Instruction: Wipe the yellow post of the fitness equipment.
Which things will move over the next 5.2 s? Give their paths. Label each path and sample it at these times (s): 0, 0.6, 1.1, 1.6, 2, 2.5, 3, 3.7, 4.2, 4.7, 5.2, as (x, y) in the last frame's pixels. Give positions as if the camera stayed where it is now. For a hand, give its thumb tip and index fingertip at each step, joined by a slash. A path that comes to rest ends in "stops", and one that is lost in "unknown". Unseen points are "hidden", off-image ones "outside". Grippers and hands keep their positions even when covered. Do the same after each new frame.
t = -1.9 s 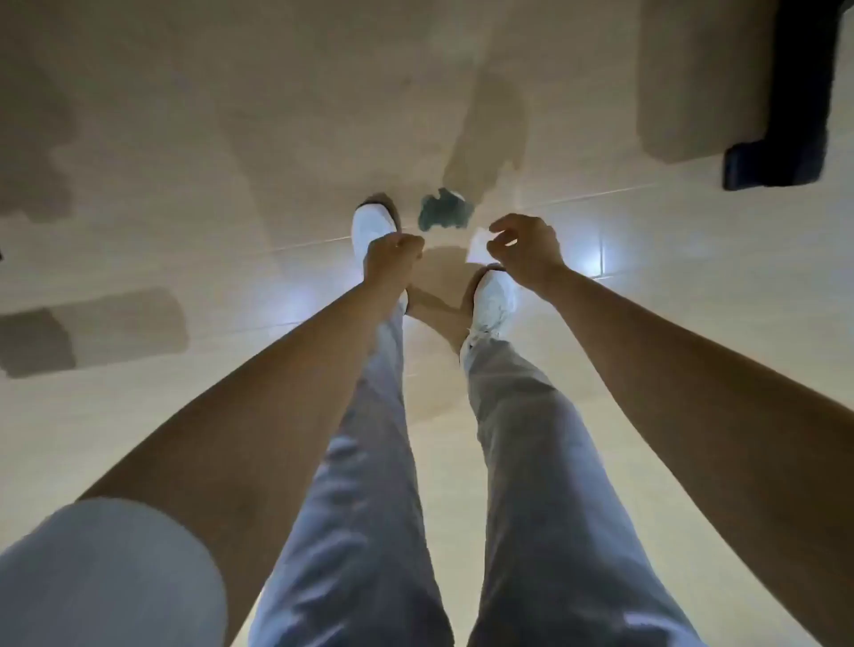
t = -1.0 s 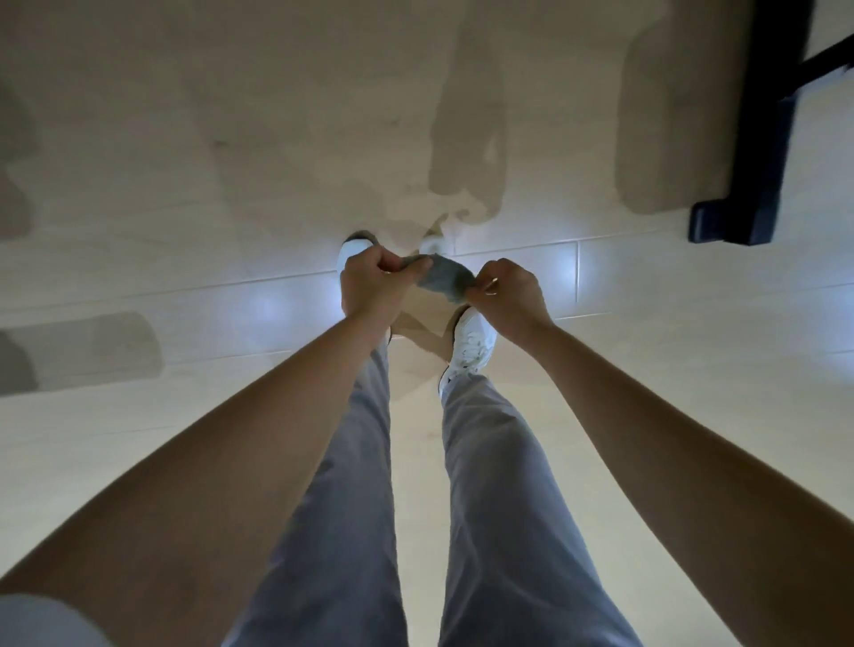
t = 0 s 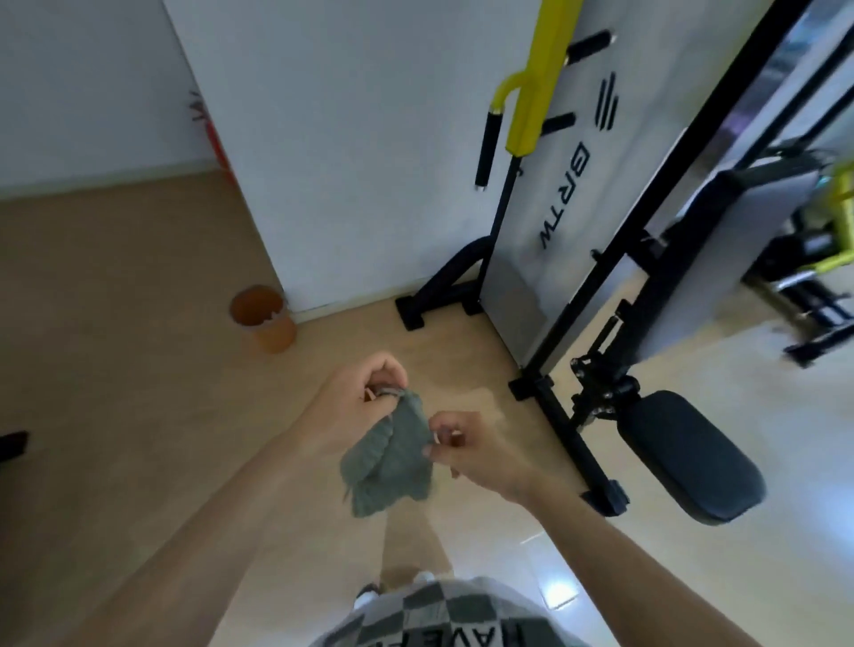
gray-green cloth: (390, 456) (457, 222) (507, 75) (507, 88) (503, 89) (520, 66) outside outside outside outside (546, 15)
left hand: (385, 402)/(399, 393) (446, 169)/(448, 174) (488, 35)/(493, 39) (506, 84)/(525, 72) (507, 82)/(514, 75) (529, 49)/(535, 32) outside outside outside outside (549, 6)/outside
right hand: (423, 453)/(424, 449) (509, 209)/(506, 215) (541, 77)/(544, 69) (500, 105)/(523, 87) (508, 98)/(524, 83) (537, 67)/(564, 46) outside outside outside outside (550, 44)/(577, 18)

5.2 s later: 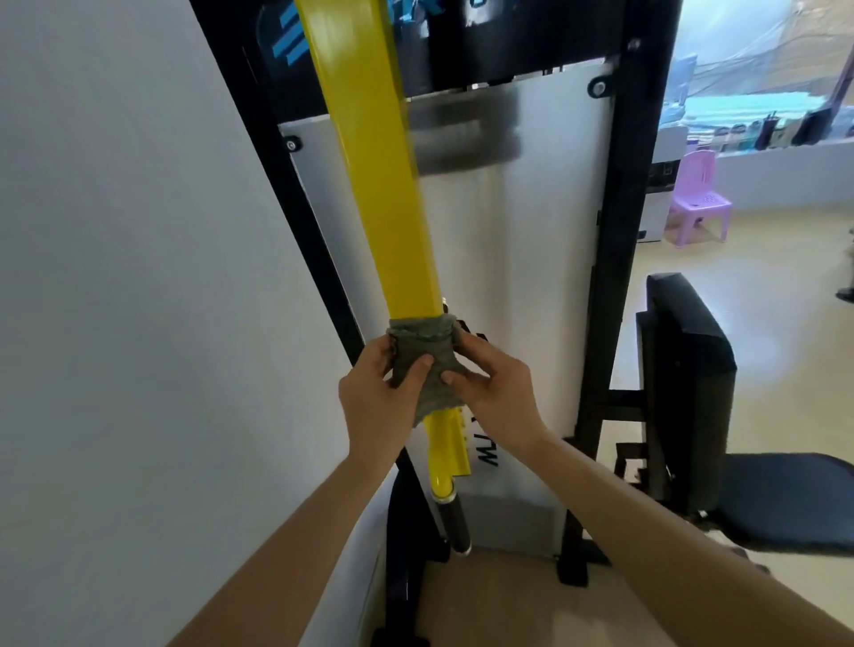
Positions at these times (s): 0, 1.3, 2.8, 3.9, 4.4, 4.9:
gray-green cloth: (427, 360) (468, 417) (463, 451) (492, 441) (428, 386) (431, 399)
left hand: (424, 352)/(407, 340) (461, 424)/(451, 419) (463, 453)/(446, 454) (485, 452)/(474, 443) (394, 379)/(385, 360) (414, 395)/(414, 369)
right hand: (451, 377)/(454, 332) (463, 428)/(455, 401) (468, 434)/(454, 421) (500, 432)/(497, 417) (446, 401)/(455, 369) (441, 393)/(454, 372)

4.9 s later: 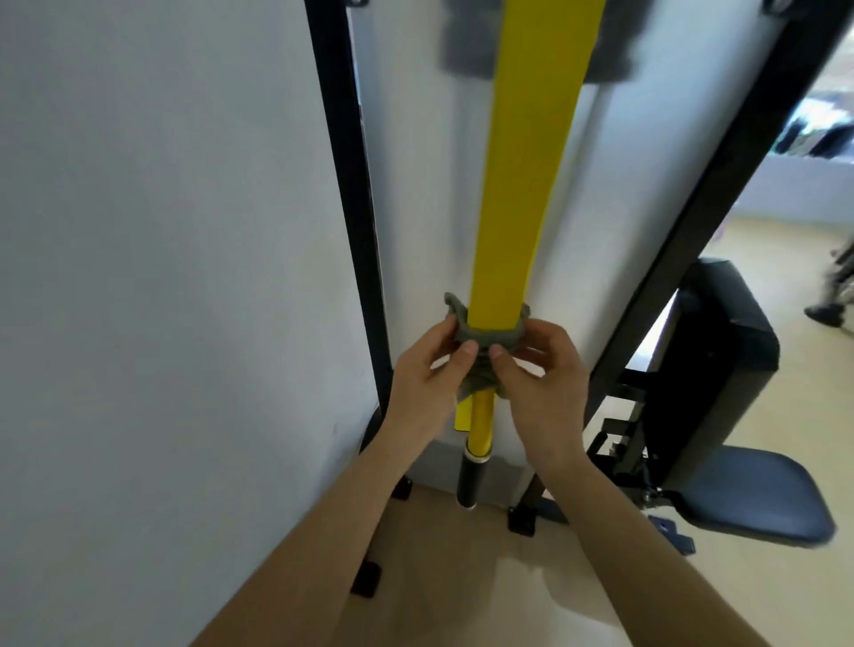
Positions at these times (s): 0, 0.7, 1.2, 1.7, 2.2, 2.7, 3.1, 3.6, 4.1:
gray-green cloth: (483, 352) (492, 211) outside outside (488, 277) (469, 362) (452, 402) (399, 331) (459, 360)
left hand: (466, 345)/(467, 315) (472, 187)/(478, 130) outside outside (472, 237)/(493, 220) (461, 341)/(472, 316) (449, 388)/(457, 370) (396, 316)/(391, 309) (450, 350)/(462, 363)
right hand: (497, 347)/(514, 326) (525, 215)/(566, 158) outside (550, 12)/outside (506, 284)/(534, 246) (486, 388)/(494, 366) (472, 424)/(461, 388) (471, 411)/(505, 376) (473, 390)/(518, 363)

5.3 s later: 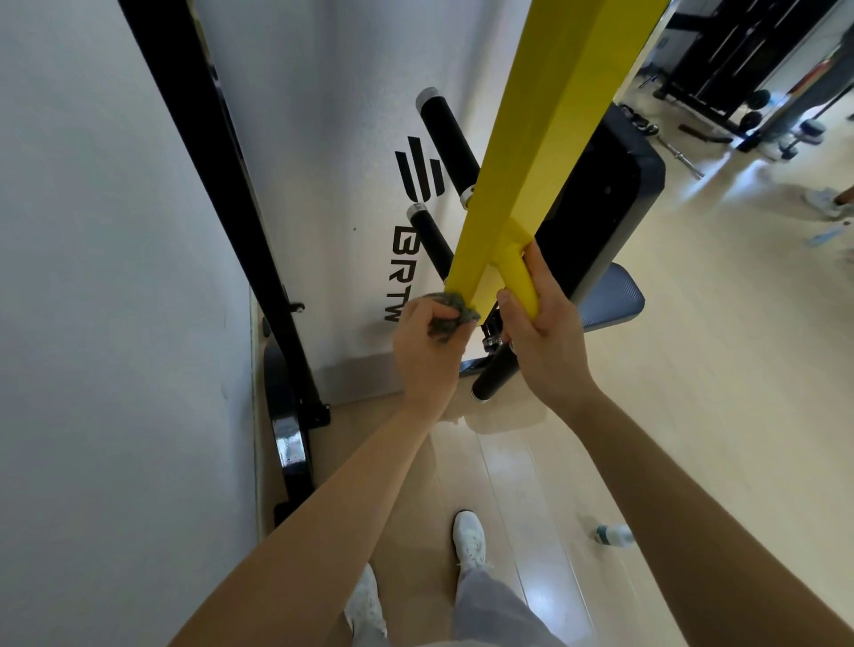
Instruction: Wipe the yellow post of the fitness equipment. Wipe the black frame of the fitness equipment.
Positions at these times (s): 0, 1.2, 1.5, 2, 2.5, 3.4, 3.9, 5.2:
gray-green cloth: (451, 313) (323, 335) (298, 336) (186, 289) outside hidden hidden hidden
left hand: (472, 320)/(454, 319) (299, 355)/(322, 316) (264, 280)/(271, 292) (143, 168)/(144, 182) outside unknown
right hand: (507, 286)/(538, 240) (350, 314)/(338, 307) (302, 287)/(297, 291) (207, 241)/(213, 232) outside unknown

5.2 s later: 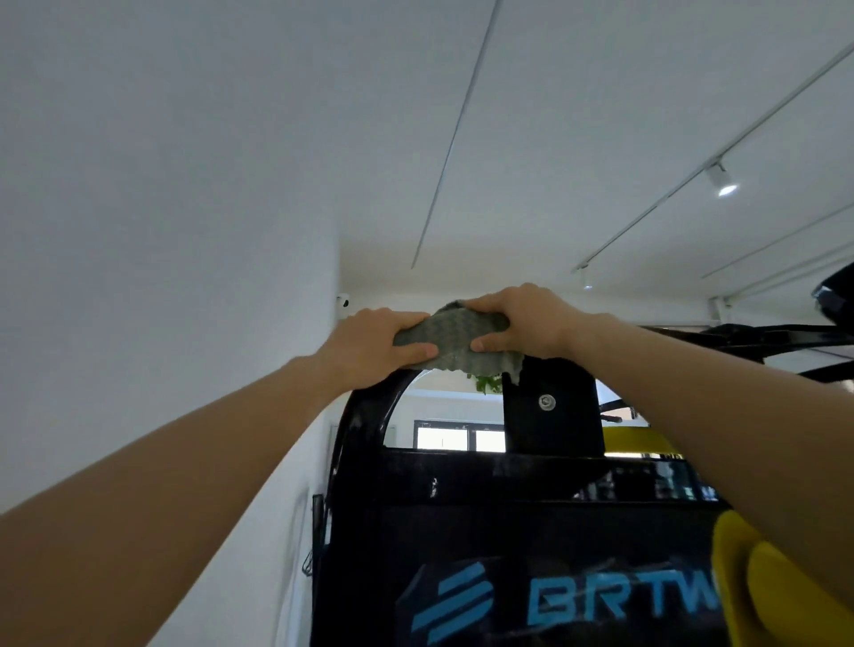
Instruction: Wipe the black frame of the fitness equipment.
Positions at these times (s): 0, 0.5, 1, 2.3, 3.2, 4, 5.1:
gray-green cloth: (458, 340) (363, 405) (384, 470) (415, 482) (344, 494) outside outside
left hand: (437, 345)/(436, 318) (353, 448)/(354, 430) (367, 491)/(365, 443) (372, 518)/(363, 473) (344, 534)/(324, 481) outside outside
right hand: (470, 345)/(461, 303) (365, 410)/(350, 372) (414, 483)/(407, 455) (447, 508)/(451, 469) (357, 498)/(334, 443) outside outside

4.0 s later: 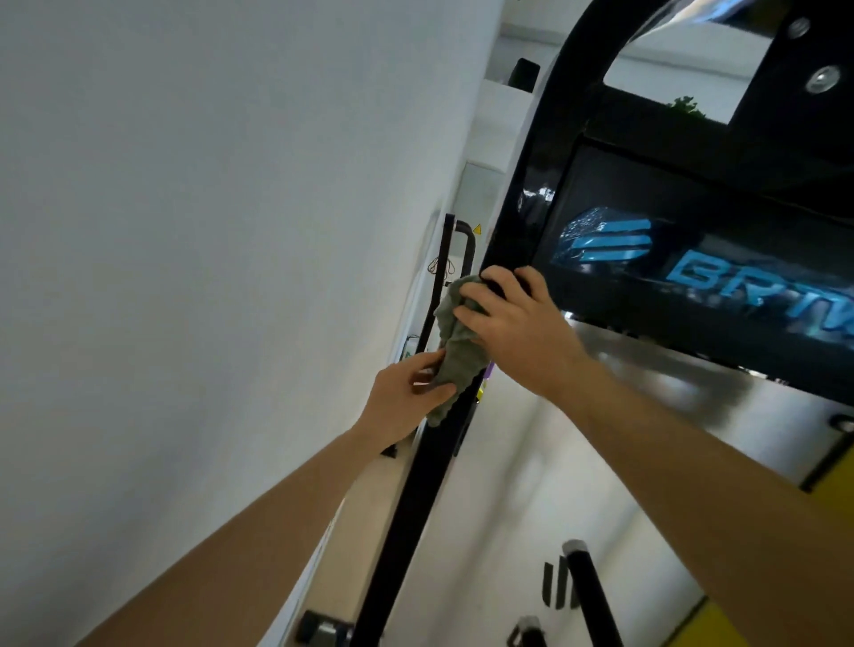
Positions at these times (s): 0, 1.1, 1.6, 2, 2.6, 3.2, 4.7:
gray-green cloth: (458, 344) (456, 358) (420, 455) (389, 542) outside outside outside
left hand: (451, 387)/(449, 356) (450, 327)/(455, 312) (414, 435)/(422, 420) (380, 525)/(390, 512) (343, 639)/(353, 626) outside outside
right hand: (491, 338)/(469, 308) (459, 384)/(471, 360) (425, 485)/(438, 463) (406, 552)/(410, 548) outside outside outside

